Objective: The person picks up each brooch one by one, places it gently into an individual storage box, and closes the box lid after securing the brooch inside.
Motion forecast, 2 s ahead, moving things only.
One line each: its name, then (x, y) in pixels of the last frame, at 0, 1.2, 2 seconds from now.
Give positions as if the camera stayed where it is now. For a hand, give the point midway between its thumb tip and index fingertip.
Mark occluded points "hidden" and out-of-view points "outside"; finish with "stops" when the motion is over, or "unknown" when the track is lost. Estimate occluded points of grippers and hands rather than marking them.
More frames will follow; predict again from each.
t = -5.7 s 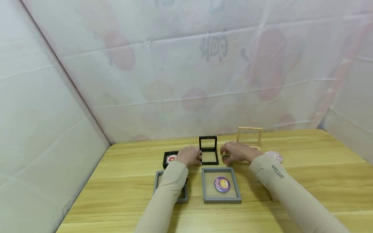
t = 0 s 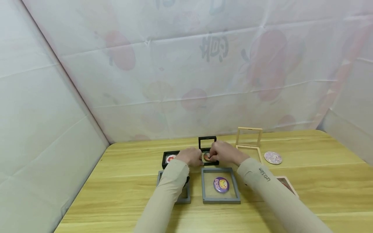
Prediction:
left hand: (202, 165) (201, 140) (204, 143)
right hand: (214, 159) (215, 137) (215, 144)

